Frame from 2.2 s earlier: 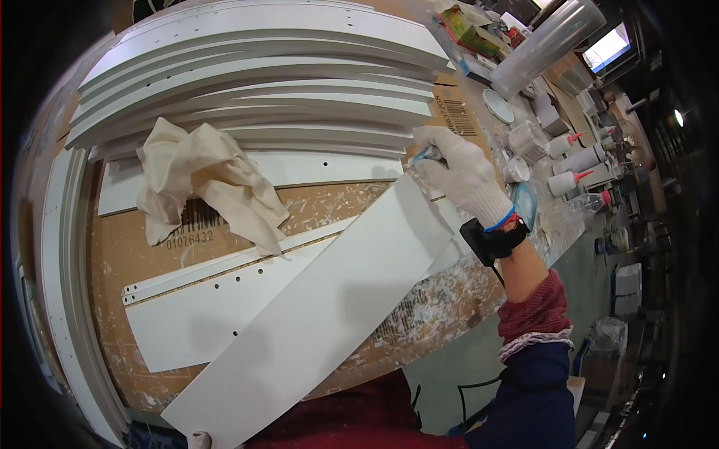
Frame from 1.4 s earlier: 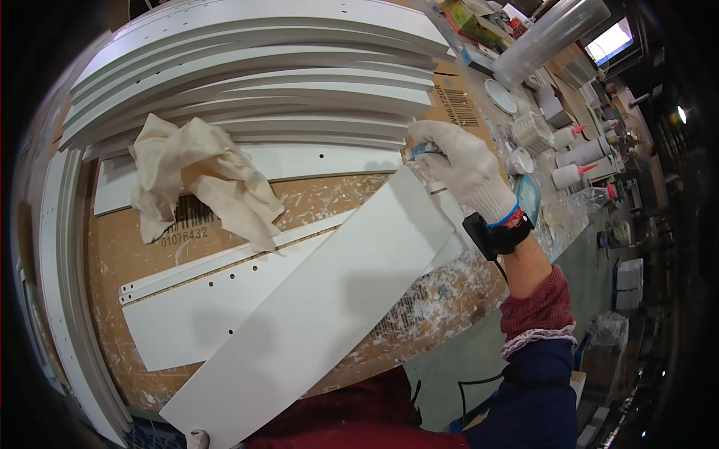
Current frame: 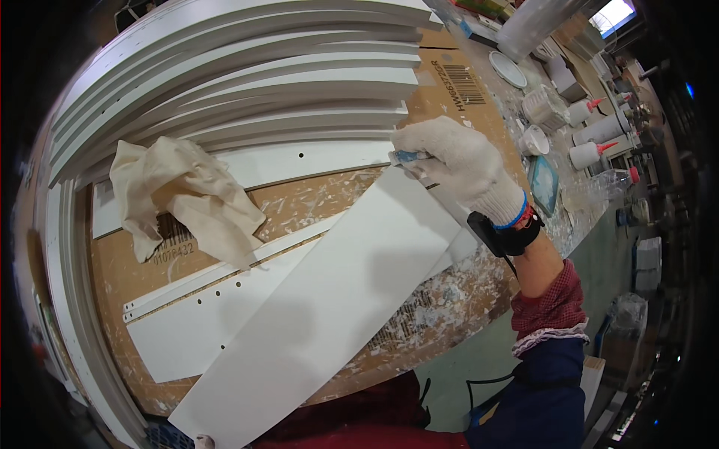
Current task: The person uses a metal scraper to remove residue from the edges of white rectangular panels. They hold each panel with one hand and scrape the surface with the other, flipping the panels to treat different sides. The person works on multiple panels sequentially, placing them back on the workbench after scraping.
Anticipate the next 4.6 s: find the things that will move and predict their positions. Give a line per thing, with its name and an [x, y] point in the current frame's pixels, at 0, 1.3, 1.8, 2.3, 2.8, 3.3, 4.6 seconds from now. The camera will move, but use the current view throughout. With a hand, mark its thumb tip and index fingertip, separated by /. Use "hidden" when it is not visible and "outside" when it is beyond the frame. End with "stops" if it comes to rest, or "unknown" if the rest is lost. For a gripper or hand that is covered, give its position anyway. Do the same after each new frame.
white rectangular panel: [326, 303] [325, 303] [327, 303] [317, 306] [291, 331] [269, 390] [248, 399]
small blue sanding block: [409, 156] [420, 146] [476, 152] [472, 167] stops
left hand: [203, 437]/[203, 417] [202, 437]/[206, 422] [204, 434]/[203, 417] [211, 427]/[212, 414] [191, 421]/[198, 401] [220, 430]/[230, 416] outside
right hand: [417, 160]/[401, 134] [428, 152]/[416, 126] [481, 165]/[484, 146] [447, 206]/[450, 184] [407, 291]/[402, 245] outside/[290, 427] [438, 202]/[430, 200]

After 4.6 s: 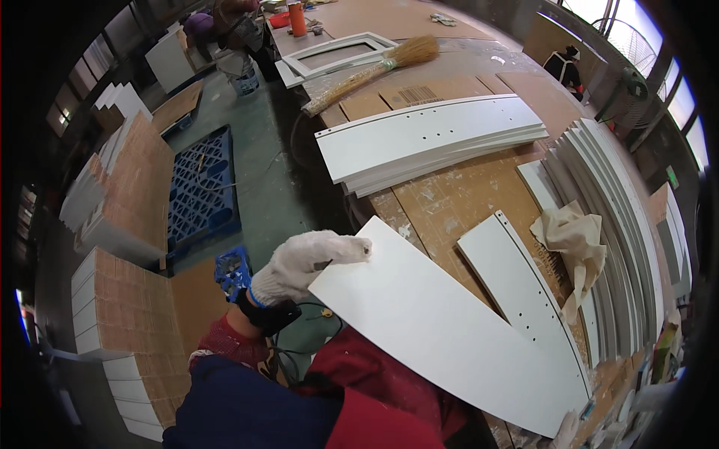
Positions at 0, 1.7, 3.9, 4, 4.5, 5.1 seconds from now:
white rectangular panel: [461, 331] [504, 368] [486, 362] [488, 363] [503, 374] [496, 370]
small blue sanding block: [590, 408] [590, 408] [511, 290] [564, 313] [586, 437] [605, 386]
left hand: [353, 280]/[365, 251] [401, 342]/[411, 328] [441, 354]/[446, 349] [437, 356]/[442, 349] [410, 341]/[424, 325] [390, 330]/[404, 317]
right hand: [576, 400]/[571, 397] [579, 430]/[582, 434] [508, 298]/[515, 275] [558, 320]/[567, 300] [584, 441]/[590, 438] [604, 391]/[611, 386]

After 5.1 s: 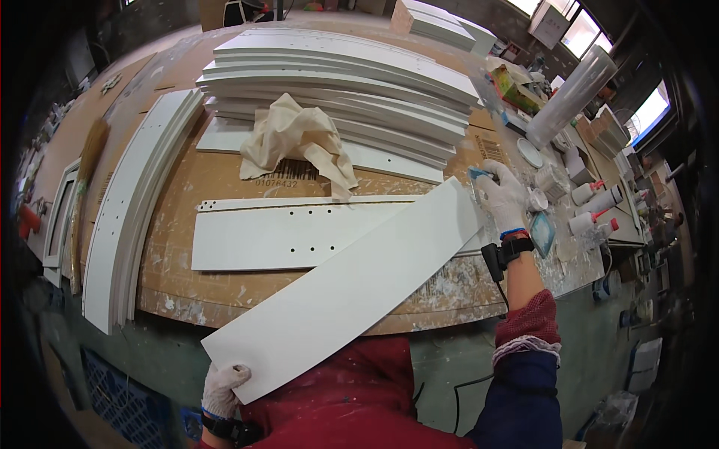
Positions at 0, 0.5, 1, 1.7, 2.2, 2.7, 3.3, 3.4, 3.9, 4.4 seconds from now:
white rectangular panel: [357, 290] [353, 287] [354, 287] [353, 299] [387, 333] [345, 285] [89, 234] [94, 229] [119, 211] [126, 196]
small blue sanding block: [479, 173] [469, 171] [476, 170] [486, 188] [492, 201] stops
left hand: [247, 370]/[245, 349] [239, 366]/[241, 347] [238, 365]/[239, 346] [247, 373]/[243, 343] [254, 401]/[253, 384] [199, 372]/[209, 349] [87, 367]/[87, 351] [80, 349]/[82, 335] [83, 306]/[89, 297] [87, 327]/[96, 316]
right hand: [481, 180]/[483, 168] [471, 173]/[475, 163] [477, 173]/[482, 166] [483, 247]/[469, 253] [478, 293]/[457, 282] [440, 279]/[419, 257] [239, 311]/[234, 302] [260, 308]/[257, 301] [300, 296]/[294, 292] [407, 252]/[396, 242]

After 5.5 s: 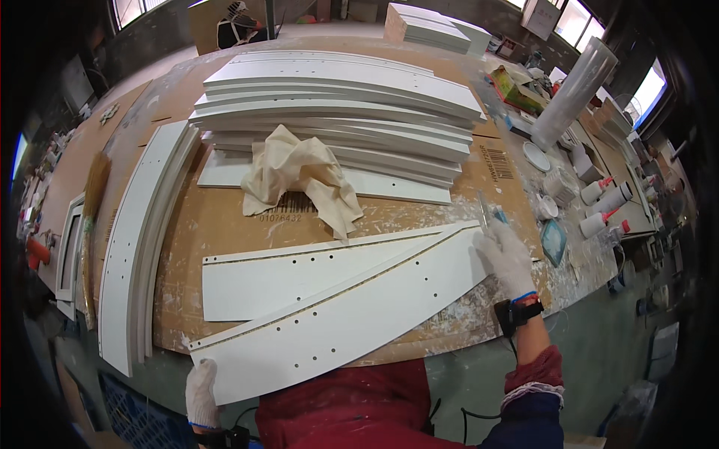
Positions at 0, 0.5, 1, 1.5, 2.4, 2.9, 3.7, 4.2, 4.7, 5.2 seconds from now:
white rectangular panel: [348, 314] [353, 323] [350, 319] [354, 318] [356, 311] [353, 313] [339, 316] [320, 331] stops
metal scraper blade: [483, 210] [483, 210] [483, 210] [478, 199] [258, 364] [484, 216] [308, 282] [430, 231] [194, 374] [230, 368]
left hand: [208, 362]/[214, 360] [213, 368]/[222, 368] [216, 365]/[226, 364] [222, 367]/[230, 364] [235, 370]/[239, 365] [225, 366]/[233, 357] [204, 366]/[215, 351] [215, 373]/[246, 348] [216, 366]/[235, 348] [215, 360]/[245, 345]
right hand: [483, 243]/[489, 230] [494, 210]/[505, 205] [502, 199]/[511, 189] [482, 206]/[492, 209] [285, 369]/[288, 366] [490, 226]/[493, 220] [330, 300]/[327, 293] [437, 232]/[440, 226] [227, 373]/[221, 366] [264, 382]/[253, 372]

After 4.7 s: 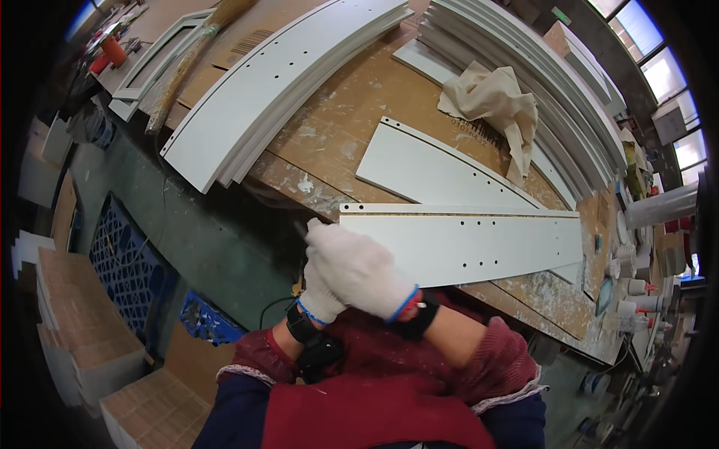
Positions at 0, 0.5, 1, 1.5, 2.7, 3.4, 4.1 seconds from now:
metal scraper blade: [301, 229] [352, 241] [426, 234] [397, 275] [453, 260] [426, 251] [476, 244]
left hand: [324, 231]/[365, 223] [320, 226]/[372, 226] [375, 263]/[379, 239] [375, 263]/[381, 240] [359, 244]/[373, 228] [373, 257]/[372, 232] [331, 227]/[374, 222]
right hand: [344, 245]/[341, 235] [373, 273]/[369, 258] [432, 255]/[432, 252] [422, 280]/[419, 271] [458, 253]/[452, 255] [442, 270]/[438, 261] [474, 249]/[477, 211]

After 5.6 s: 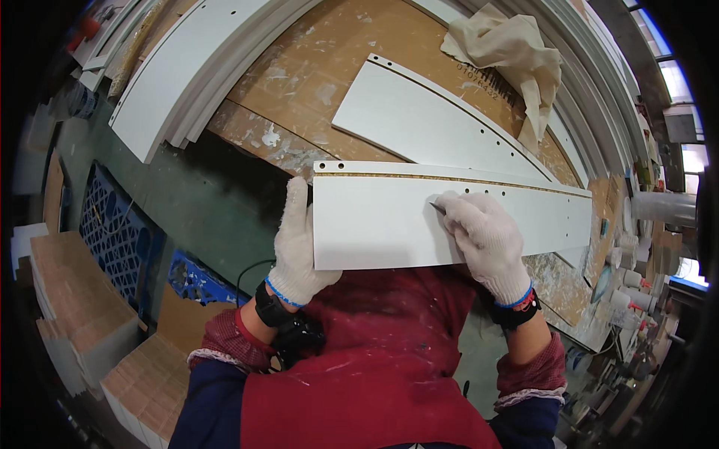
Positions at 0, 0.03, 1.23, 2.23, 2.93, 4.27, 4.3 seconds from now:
metal scraper blade: [438, 208] [438, 208] [452, 202] hidden hidden hidden hidden
left hand: [289, 182]/[356, 179] [289, 181]/[356, 178] [291, 182]/[356, 178] [335, 198]/[356, 178] [374, 253]/[377, 226] [373, 259]/[374, 219] [371, 257]/[371, 212]
right hand: [455, 224]/[443, 211] [455, 224]/[442, 210] [466, 218]/[457, 199] [430, 216]/[431, 201] [353, 191]/[350, 172] [321, 209]/[313, 194] [327, 203]/[319, 186]

